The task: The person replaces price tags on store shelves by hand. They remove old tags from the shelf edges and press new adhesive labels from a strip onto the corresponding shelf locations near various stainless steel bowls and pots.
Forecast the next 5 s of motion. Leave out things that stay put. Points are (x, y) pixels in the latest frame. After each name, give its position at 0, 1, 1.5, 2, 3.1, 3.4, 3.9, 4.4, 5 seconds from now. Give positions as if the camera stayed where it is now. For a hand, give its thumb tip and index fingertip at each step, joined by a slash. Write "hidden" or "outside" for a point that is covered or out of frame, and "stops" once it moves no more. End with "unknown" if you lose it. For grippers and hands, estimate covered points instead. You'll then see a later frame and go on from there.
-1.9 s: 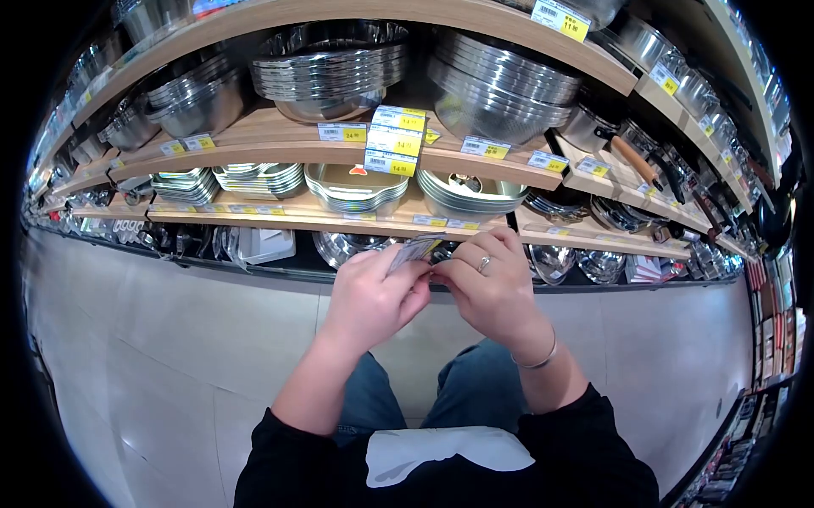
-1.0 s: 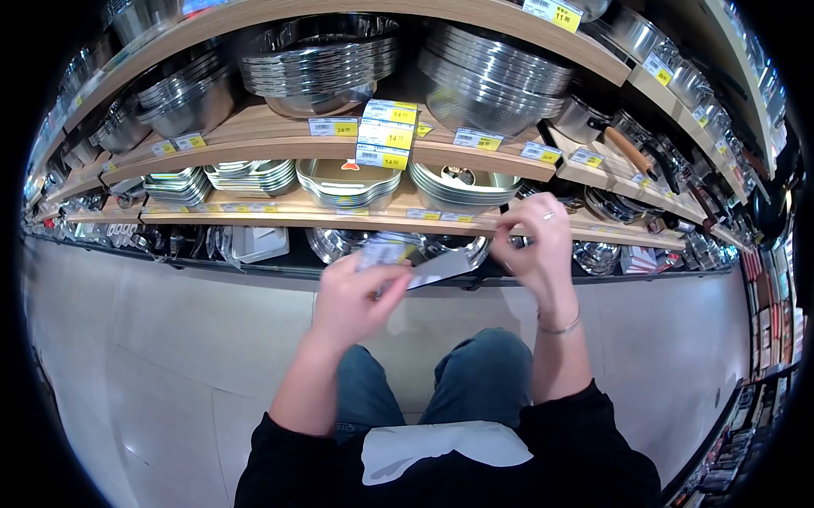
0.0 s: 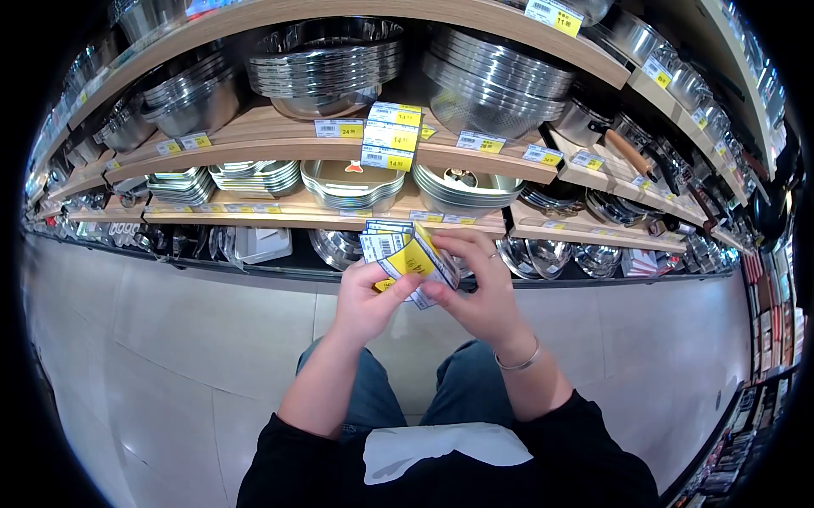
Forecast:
bunch of loose price tags: (383, 249) (401, 265) (383, 253) (416, 266) (394, 248) (380, 241) (373, 251) (359, 248) (356, 250)
single 14.99 price label: hidden (432, 254) (435, 269) (428, 315) (437, 307) (444, 298) (447, 269) (427, 247) (463, 220)
single 14.99 price label: hidden hidden hidden hidden (404, 308) (411, 305) (409, 289) (399, 276) (388, 266)
left hand: (418, 275)/(420, 264) (405, 272)/(409, 264) (403, 271)/(404, 265) (430, 311)/(434, 288) (416, 281)/(418, 277) (407, 261)/(410, 259) (398, 275)/(401, 265) (392, 278)/(390, 267) (390, 265)/(389, 257)
right hand: (436, 267)/(442, 234) (437, 271)/(436, 267) (453, 263)/(454, 255) (449, 295)/(437, 285) (433, 275)/(434, 272) (436, 270)/(444, 242) (449, 259)/(464, 219) (449, 259)/(452, 227) (491, 228)/(501, 214)

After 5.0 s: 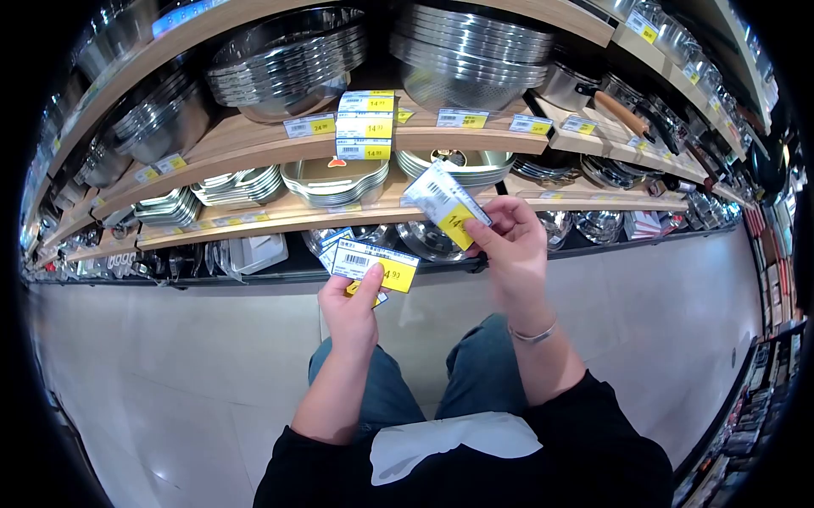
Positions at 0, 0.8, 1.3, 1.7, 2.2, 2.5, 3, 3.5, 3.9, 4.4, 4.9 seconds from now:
bunch of loose price tags: (338, 254) (463, 106) (465, 27) outside outside outside outside outside outside outside outside
single 14.99 price label: (448, 207) (567, 136) (564, 66) outside outside outside outside (535, 18) outside outside outside
single 14.99 price label: (375, 265) (508, 139) (512, 59) outside outside outside outside (476, 5) outside outside outside
left hand: (377, 265)/(375, 256) (518, 135)/(514, 133) (522, 56)/(518, 55) outside outside outside outside (482, 4)/outside outside outside outside
right hand: (480, 213)/(489, 196) (601, 134)/(601, 116) (625, 47)/(619, 35) outside outside outside (511, 4)/outside (492, 33)/(477, 8) outside outside outside

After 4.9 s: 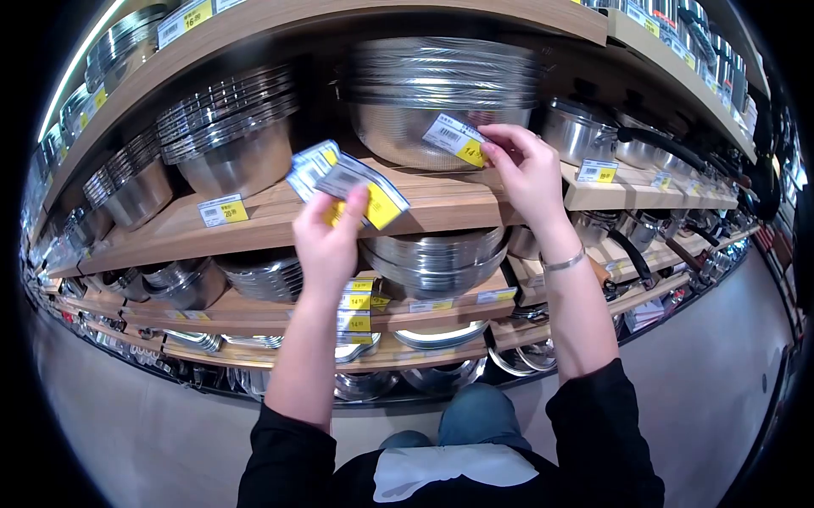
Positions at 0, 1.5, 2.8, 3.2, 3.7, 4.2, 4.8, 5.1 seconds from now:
bunch of loose price tags: (313, 173) (337, 128) (374, 112) (373, 113) (370, 116) (370, 112) (311, 125) (275, 311)
single 14.99 price label: (458, 140) (451, 146) (401, 149) (398, 152) (397, 165) (444, 180) stops
single 14.99 price label: (362, 192) (367, 164) (370, 147) (367, 150) (369, 157) (366, 153) (334, 165) (303, 334)
left hand: (354, 176)/(354, 173) (366, 160)/(364, 150) (370, 142)/(382, 133) (370, 149)/(383, 137) (370, 154)/(380, 143) (367, 150)/(377, 140) (327, 158)/(336, 152) (301, 330)/(302, 323)
right hand: (487, 140)/(484, 128) (475, 132)/(469, 124) (422, 133)/(420, 126) (418, 135)/(419, 130) (421, 145)/(419, 138) (474, 158)/(464, 154) (476, 184)/(476, 177) (373, 303)/(381, 293)

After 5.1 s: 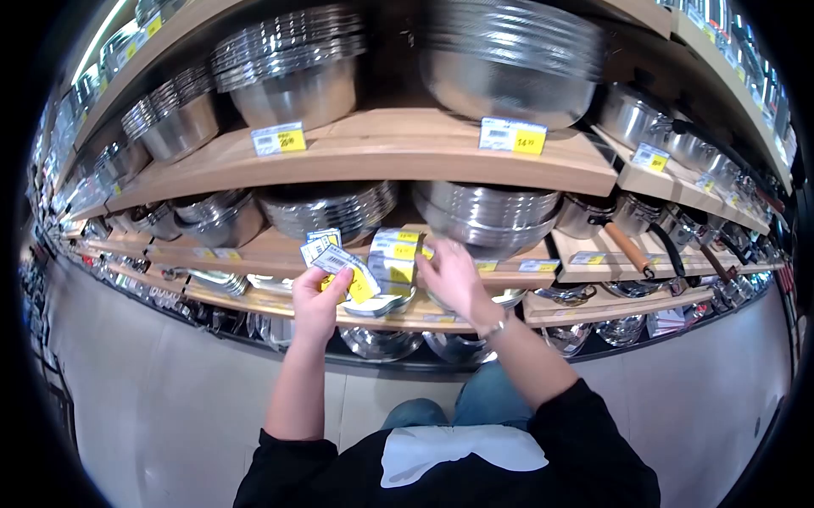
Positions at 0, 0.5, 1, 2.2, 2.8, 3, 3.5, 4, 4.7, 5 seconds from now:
bunch of loose price tags: (322, 244) (314, 280) (321, 290) (284, 322) (293, 318) (331, 313) (398, 347) (375, 381) (408, 402) (397, 402)
single 14.99 price label: (348, 272) (343, 290) (335, 292) (301, 325) (309, 319) (350, 317) (416, 355) (383, 384) (416, 409) (398, 409)
strip of four price labels: (394, 260) (384, 256) (378, 297) (332, 308) (343, 309) (380, 310) (454, 364) (413, 400) (451, 419) (436, 414)
strip of two price labels: (424, 253) (424, 253) (424, 253) (398, 248) (402, 254) (410, 296) (465, 346) (414, 385) (446, 422) (427, 419)
left hand: (347, 267)/(349, 260) (342, 287)/(347, 285) (338, 295)/(346, 292) (315, 326)/(314, 319) (325, 318)/(324, 314) (365, 320)/(365, 316) (432, 368)/(430, 357) (397, 393)/(398, 387) (424, 421)/(426, 417) (411, 422)/(417, 413)
right hand: (423, 251)/(432, 242) (391, 241)/(400, 225) (389, 294)/(390, 281) (401, 243)/(406, 234) (411, 267)/(417, 242) (419, 305)/(419, 279) (478, 354)/(486, 328) (434, 403)/(430, 372) (459, 420)/(459, 404) (464, 405)/(465, 391)

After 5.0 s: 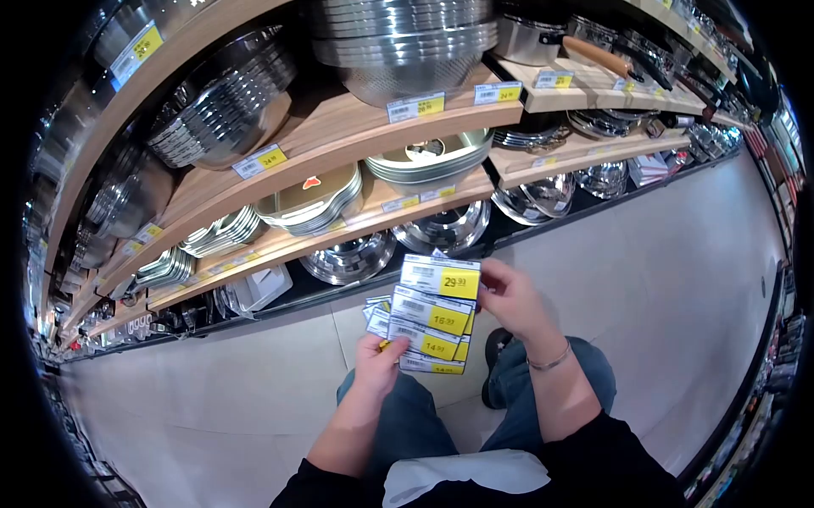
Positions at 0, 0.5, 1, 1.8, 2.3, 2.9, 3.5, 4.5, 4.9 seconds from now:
bunch of loose price tags: (378, 316) (409, 311) (400, 325) (362, 329) (352, 325) (357, 326) (373, 323) (383, 320) (369, 315)
single 14.99 price label: (383, 325) (414, 319) (393, 320) (368, 322) (363, 323) (368, 328) (388, 325) hidden hidden
strip of four price labels: (434, 315) (466, 314) (454, 321) (398, 322) (386, 312) (389, 311) (404, 307) (407, 304) (401, 310)
strip of two price labels: (426, 326) (455, 321) (439, 332) (387, 310) (383, 311) (387, 313) (408, 313) (408, 312) (398, 307)
left hand: (407, 337)/(409, 323) (431, 333)/(434, 317) (419, 345)/(426, 329) (380, 321)/(388, 318) (373, 327)/(380, 323) (380, 335)/(384, 326) (383, 330)/(397, 331) (398, 332)/(403, 334) (389, 326)/(396, 325)
right hand: (466, 290)/(460, 270) (469, 321)/(460, 298) (451, 331)/(438, 310) (408, 311)/(405, 308) (390, 316)/(394, 312) (396, 318)/(396, 309) (415, 316)/(415, 307) (413, 314)/(414, 301) (412, 308)/(414, 298)

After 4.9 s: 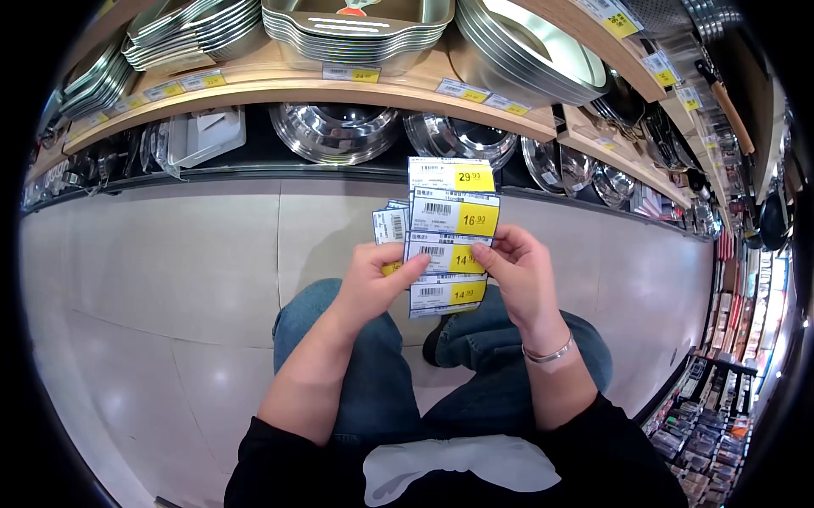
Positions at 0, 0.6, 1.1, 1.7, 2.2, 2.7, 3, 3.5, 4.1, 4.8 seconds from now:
bunch of loose price tags: (390, 226) (403, 227) (383, 240) (377, 245) (378, 235) (375, 239) (395, 239) (386, 244) (347, 234) (353, 240)
strip of four price labels: (450, 237) (465, 238) (446, 256) (443, 259) (446, 245) (455, 242) (459, 253) (462, 253) (417, 233) (429, 239)
strip of two price labels: (453, 232) (474, 237) (456, 250) (456, 257) (459, 249) (460, 261) (468, 260) (462, 265) (528, 216) (490, 256)
left hand: (424, 256)/(429, 256) (425, 246)/(441, 253) (411, 258)/(422, 267) (412, 268)/(423, 268) (409, 253)/(421, 255) (412, 258)/(413, 264) (424, 264)/(423, 267) (415, 270)/(419, 273) (383, 249)/(392, 250) (389, 259)/(398, 257)
right hand: (476, 242)/(474, 227) (496, 248)/(492, 230) (483, 259)/(480, 238) (486, 265)/(482, 241) (487, 261)/(483, 235) (488, 272)/(489, 249) (487, 252)/(482, 235) (482, 255)/(479, 241) (539, 215)/(539, 203) (483, 243)/(472, 227)

